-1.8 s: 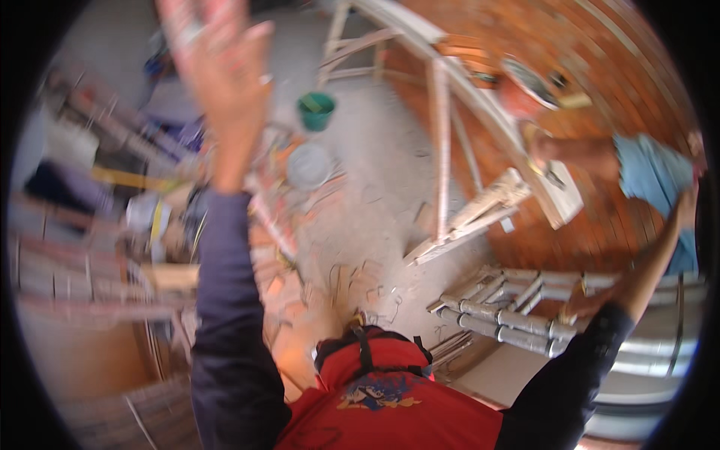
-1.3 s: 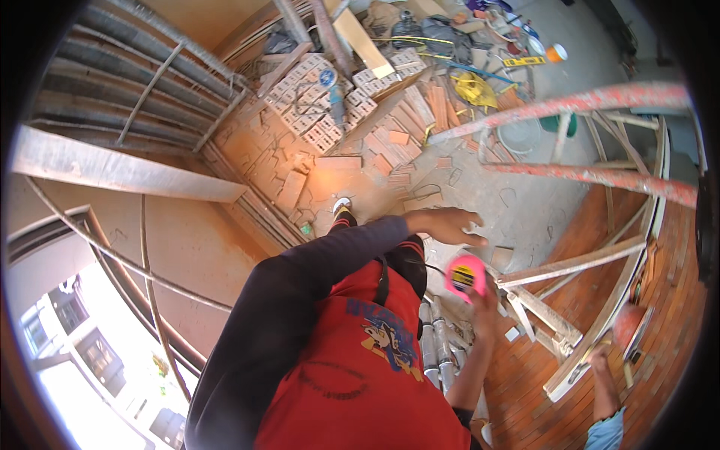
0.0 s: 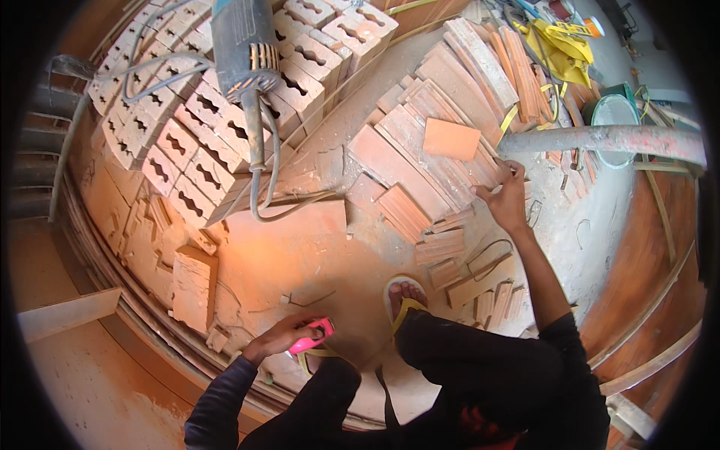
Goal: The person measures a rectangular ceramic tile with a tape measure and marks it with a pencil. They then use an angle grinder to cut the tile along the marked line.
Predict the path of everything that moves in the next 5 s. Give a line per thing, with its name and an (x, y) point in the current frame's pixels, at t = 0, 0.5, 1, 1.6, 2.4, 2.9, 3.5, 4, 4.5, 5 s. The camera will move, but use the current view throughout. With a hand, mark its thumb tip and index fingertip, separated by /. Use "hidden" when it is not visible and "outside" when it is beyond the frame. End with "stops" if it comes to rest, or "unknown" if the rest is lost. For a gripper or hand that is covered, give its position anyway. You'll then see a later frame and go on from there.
pink tape measure: (312, 335) (302, 333) (292, 347) (298, 354) (311, 368) (297, 385) (299, 387) (307, 368) (304, 360) (295, 351)
long ribbed terracotta tile: (459, 126) (508, 144) (356, 274) (296, 303) (296, 303) (317, 299) (347, 286) (331, 216) (325, 221) (319, 233)
left hand: (318, 334)/(324, 316) (310, 332)/(312, 305) (294, 343)/(304, 316) (308, 344)/(309, 317) (322, 348)/(325, 329) (288, 355)/(297, 344) (288, 358)/(300, 357) (306, 338)/(315, 338) (308, 328)/(317, 328) (307, 315)/(309, 308)
right hand: (481, 186)/(499, 159) (537, 159)/(540, 152) (404, 251)/(403, 237) (349, 311)/(349, 293) (306, 313)/(292, 299) (294, 293)/(257, 279) (340, 267)/(329, 246) (351, 174)/(354, 160) (358, 201)/(359, 179) (342, 257)/(338, 249)

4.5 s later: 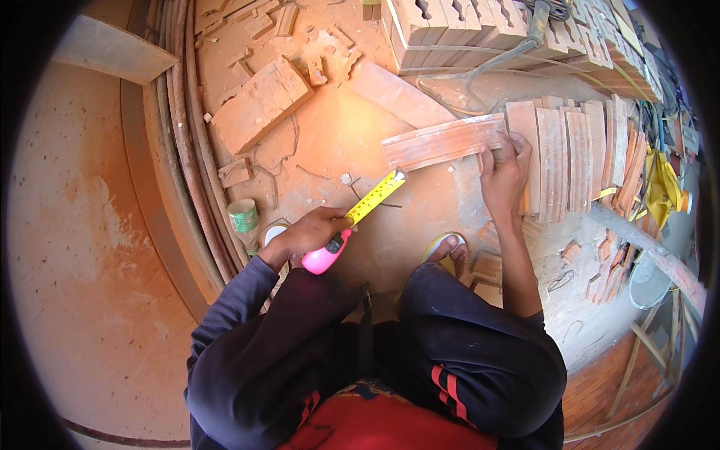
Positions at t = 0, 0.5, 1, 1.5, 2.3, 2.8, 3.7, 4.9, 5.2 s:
pink tape measure: (325, 253) (333, 234) (328, 195) (338, 185) (332, 187) (328, 181) (345, 186) stops
long ribbed terracotta tile: (444, 142) (446, 144) (445, 141) (444, 142) (443, 144) (442, 148) (445, 151) stops
left hand: (349, 225)/(352, 232) (371, 208)/(368, 205) (367, 174)/(363, 171) (377, 166)/(375, 166) (368, 162)/(363, 161) (364, 153)/(357, 156) (377, 156)/(372, 154) stops
right hand: (485, 148)/(500, 133) (449, 179)/(450, 169) (493, 138)/(494, 130) (503, 128)/(504, 119) (491, 130)/(496, 125) (489, 122)/(492, 118) (502, 124)/(506, 118) (503, 126)/(507, 122) (503, 126)/(506, 124)

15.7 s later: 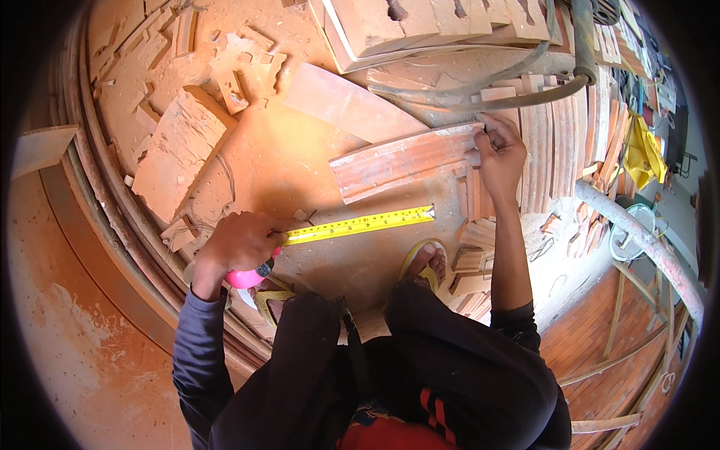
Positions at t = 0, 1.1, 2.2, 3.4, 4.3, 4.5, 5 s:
pink tape measure: (250, 271) (333, 268) (333, 278) (536, 202) (560, 192) stops
long ribbed terracotta tile: (407, 162) (411, 153) (403, 210) (229, 286) (233, 290) (232, 292) (242, 290)
left hand: (282, 239)/(283, 236) (315, 228)/(318, 214) (448, 189)/(420, 182) (212, 258)/(223, 264) (214, 259)/(224, 259) (211, 261)/(224, 268) (226, 253)/(235, 257)
right hand: (478, 132)/(477, 118) (474, 138)/(471, 126) (465, 195)/(485, 133) (513, 197)/(540, 170) (271, 210)/(276, 206) (273, 209)/(278, 204) (253, 262)/(256, 262)

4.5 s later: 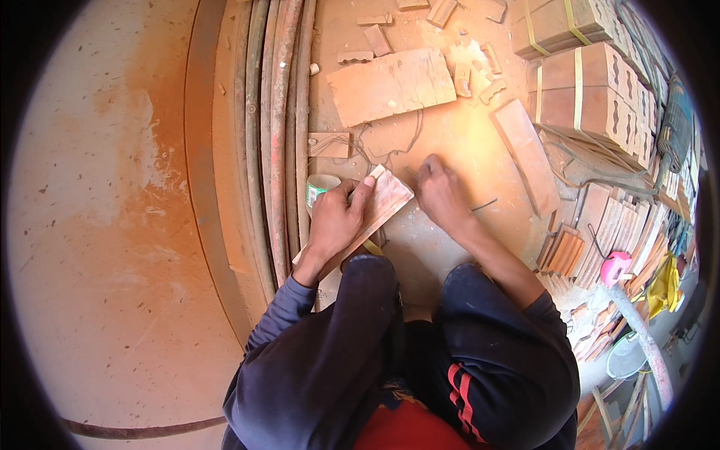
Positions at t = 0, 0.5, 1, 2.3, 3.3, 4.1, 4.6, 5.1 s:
long ribbed terracotta tile: (358, 220) (376, 223) (381, 231) (385, 227) (387, 228) (386, 226) (393, 214) (400, 98)
thin metal marking tool: hidden (445, 204) (423, 189) (428, 195) (428, 197) (432, 193) hidden hidden
left hand: (367, 181)/(358, 197) (395, 183)/(383, 194) (407, 192)/(392, 202) (411, 192)/(396, 193) (412, 192)/(400, 193) (418, 192)/(403, 190) (410, 175)/(399, 178) (451, 80)/(433, 79)
right hand: (424, 180)/(429, 178) (440, 199)/(449, 200) (440, 208)/(432, 188) (438, 203)/(438, 196) (440, 209)/(438, 195) (442, 207)/(441, 193) (485, 216)/(484, 204) (526, 233)/(525, 232)

